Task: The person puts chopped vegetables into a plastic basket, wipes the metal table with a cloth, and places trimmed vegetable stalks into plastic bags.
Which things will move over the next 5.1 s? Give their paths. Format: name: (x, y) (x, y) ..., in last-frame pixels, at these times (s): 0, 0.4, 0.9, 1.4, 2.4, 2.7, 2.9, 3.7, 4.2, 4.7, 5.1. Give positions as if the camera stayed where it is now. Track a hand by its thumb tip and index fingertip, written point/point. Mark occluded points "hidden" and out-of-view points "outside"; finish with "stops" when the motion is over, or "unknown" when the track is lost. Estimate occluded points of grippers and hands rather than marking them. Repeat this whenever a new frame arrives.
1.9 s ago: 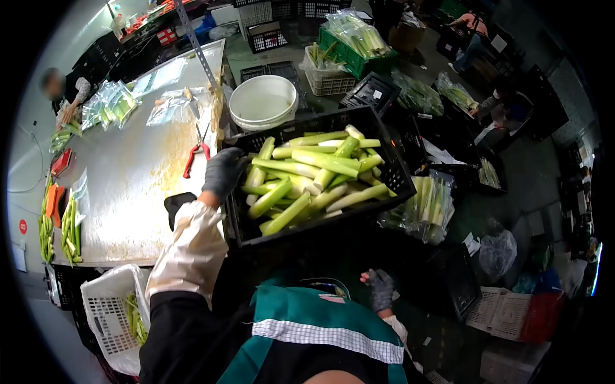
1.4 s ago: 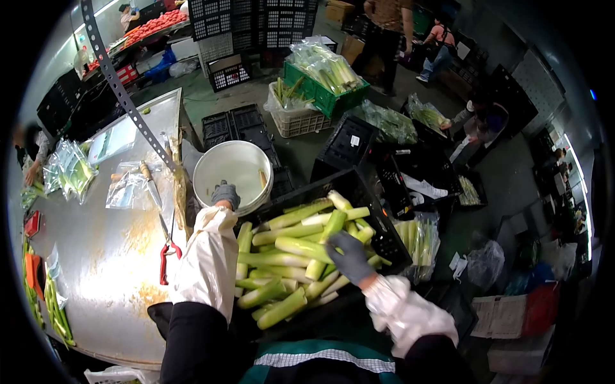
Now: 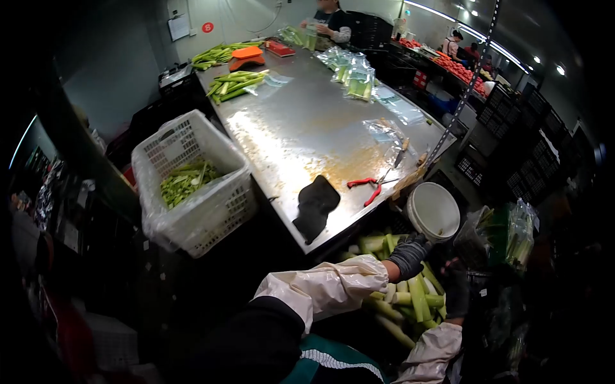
stack of printed plastic bags: (398, 105) (398, 105) (398, 105) (398, 105) (398, 105) (398, 105) (398, 105) (395, 104) (396, 103) (392, 94) (346, 94)
left hand: (420, 265)/(431, 242) (322, 280)/(329, 258) (222, 285)/(220, 267) (181, 266)/(178, 251) (252, 172)/(250, 154) (270, 174)/(268, 160) (268, 179)/(267, 163) (269, 174)/(269, 162) (273, 171)/(272, 159) (268, 177)/(270, 162) (279, 173)/(275, 165)
right hand: (453, 274)/(455, 262) (390, 320)/(406, 301) (366, 324)/(373, 320) (316, 303)/(326, 282) (412, 131)/(414, 137) (414, 132)/(418, 140) (407, 128)/(418, 125) (405, 117)/(408, 113) (409, 117)/(409, 118) (413, 93)/(413, 93) (379, 80)/(381, 81)

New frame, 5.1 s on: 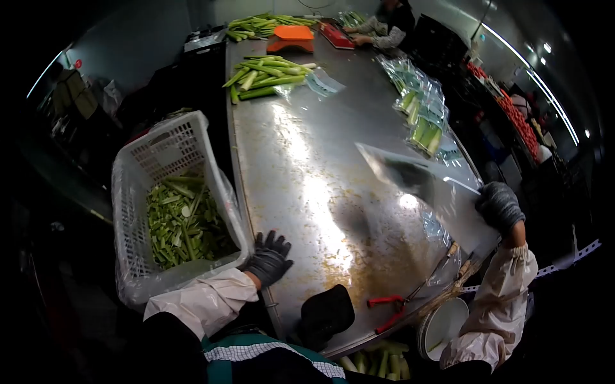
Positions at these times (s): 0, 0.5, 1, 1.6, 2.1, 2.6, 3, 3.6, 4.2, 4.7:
stack of printed plastic bags: (425, 190) (105, 347) (99, 348) (64, 270) (57, 206) (70, 148) (107, 96) (155, 40) (192, 32) (232, 25)
left hand: (290, 263)/(288, 245) (101, 298)/(136, 308) (113, 360)/(119, 354) (60, 287)/(60, 283) (49, 218)/(48, 212) (70, 150)/(74, 150) (106, 99)/(112, 97) (154, 46)/(160, 45) (186, 33)/(192, 28) (227, 20)/(231, 20)
right hand: (482, 200)/(483, 200) outside (107, 351)/(104, 343) (85, 275)/(81, 268) (78, 230)/(81, 218) (85, 191)/(93, 183) (106, 163)/(114, 164) (149, 100)/(158, 101) (200, 44)/(219, 33) (242, 28)/(248, 28)

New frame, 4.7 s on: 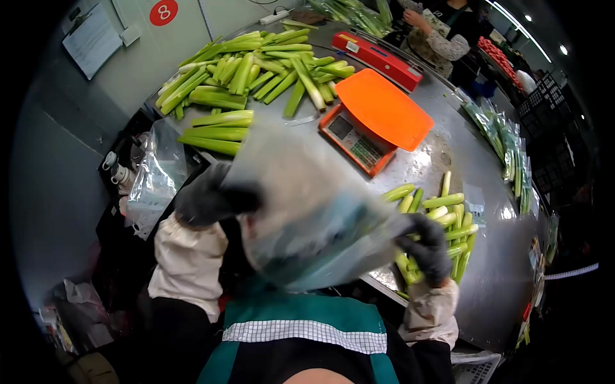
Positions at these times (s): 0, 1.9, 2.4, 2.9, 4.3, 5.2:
stack of printed plastic bags: (312, 213) (339, 196) (330, 195) stops
single printed plastic bag: hidden hidden hidden hidden (265, 144) (151, 163)
left hand: (266, 200)/(279, 187) (294, 134)/(295, 133) (287, 138)/(288, 131) (285, 137)/(293, 136) (121, 117)/(132, 107) (162, 174)/(163, 172)
right hand: (403, 235)/(406, 219) (305, 164)/(316, 160) (295, 127)/(302, 115) (296, 138)/(297, 126) (326, 103)/(332, 94) (176, 195)/(168, 177)

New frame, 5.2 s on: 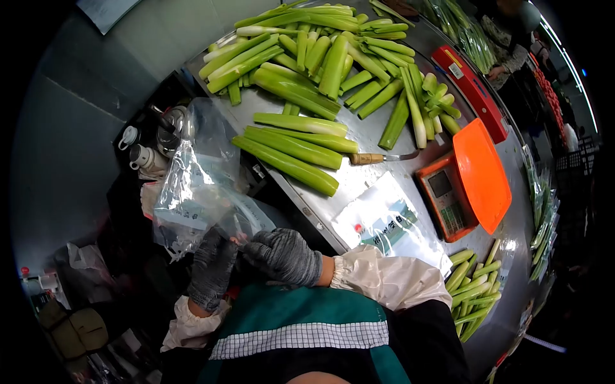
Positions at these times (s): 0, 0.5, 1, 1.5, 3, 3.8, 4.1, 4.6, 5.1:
single printed plastic bag: (211, 213) (196, 239) (136, 228) (137, 216) (349, 208) (358, 203) (349, 199) (344, 200) (355, 201)
bunch of trimmed green stalks: (296, 149) (290, 139) (302, 136) (308, 142) (416, 263) (404, 265) (406, 257) (400, 261) (391, 253)
left hand: (237, 241)/(235, 231) (148, 259)/(148, 251) (97, 253)/(98, 244) (98, 237)/(98, 229) (377, 244)/(381, 238) (380, 228)/(381, 220) (370, 227)/(370, 223) (364, 229)/(368, 223) (373, 222)/(373, 221)
right hand: (257, 266)/(244, 241) (255, 184)/(260, 128) (261, 153)/(254, 114) (259, 135)/(261, 124) (450, 302)/(450, 286) (437, 294)/(438, 286) (420, 288)/(439, 267) (420, 284)/(430, 270) (408, 295)/(419, 281)

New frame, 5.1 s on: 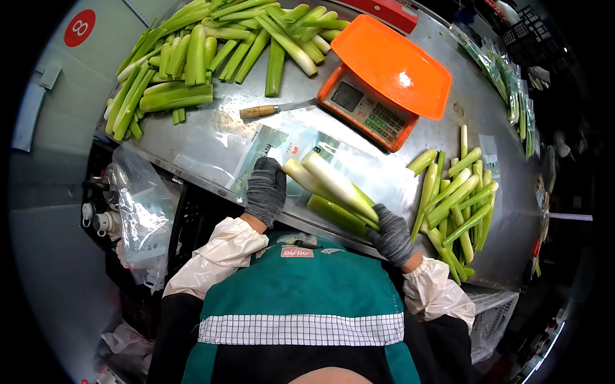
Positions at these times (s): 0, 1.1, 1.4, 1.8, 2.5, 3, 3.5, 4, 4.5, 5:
single printed plastic bag: (248, 160) (259, 175) (258, 165) (264, 175) (268, 167) (268, 174) (267, 172) (260, 170) (264, 174) (268, 175)
bunch of trimmed green stalks: (334, 192) (268, 177) (269, 174) (260, 159) (263, 155) (258, 157) (257, 158) (252, 159) (264, 170) (266, 169)
left hand: (280, 170)/(279, 169) (302, 218)/(307, 199) (267, 211)/(261, 199) (293, 237)/(292, 227) (293, 212)/(289, 205) (304, 220)/(290, 223) (301, 212)/(290, 213) (299, 214)/(288, 217) (306, 221)/(295, 221) (298, 229)/(290, 226)
right hand: (367, 229)/(374, 208) (297, 219)/(304, 212) (295, 209)/(295, 214) (275, 201)/(275, 191) (364, 236)/(377, 199) (392, 235)/(395, 219) (347, 246)/(346, 222) (325, 214)/(328, 197) (324, 234)/(328, 207) (308, 229)/(315, 201)

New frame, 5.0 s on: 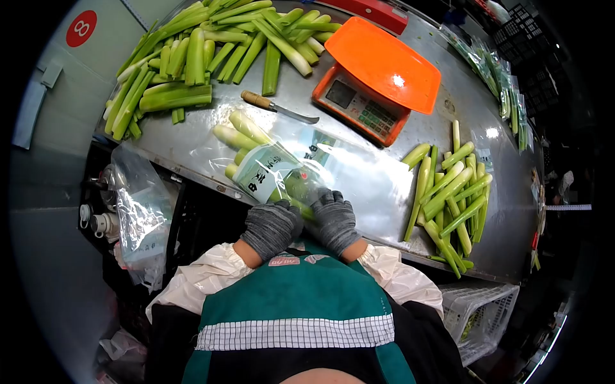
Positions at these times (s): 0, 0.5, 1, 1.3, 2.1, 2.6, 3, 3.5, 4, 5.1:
single printed plastic bag: (266, 168) (257, 170) (258, 170) (252, 161) (256, 155) (185, 142) (164, 83) (161, 61) (173, 105) (153, 57)
bunch of trimmed green stalks: (264, 163) (257, 164) (248, 158) (242, 150) (247, 146) (185, 163) (164, 83) (168, 56) (175, 102) (148, 64)
left hand: (297, 221)/(288, 218) (294, 227)/(292, 219) (295, 230)/(290, 220) (291, 224)/(288, 212) (274, 192)/(259, 161) (192, 163)/(178, 143) (118, 92)/(129, 77) (132, 77)/(143, 68) (152, 115)/(157, 109) (127, 69)/(125, 58)
right hand: (306, 222)/(312, 195) (305, 218)/(309, 202) (282, 203)/(282, 185) (284, 194)/(279, 179) (284, 149)/(293, 155) (149, 80)/(169, 84) (215, 17)/(228, 36) (215, 4)/(226, 32) (204, 58)/(224, 68) (212, 42)/(209, 35)

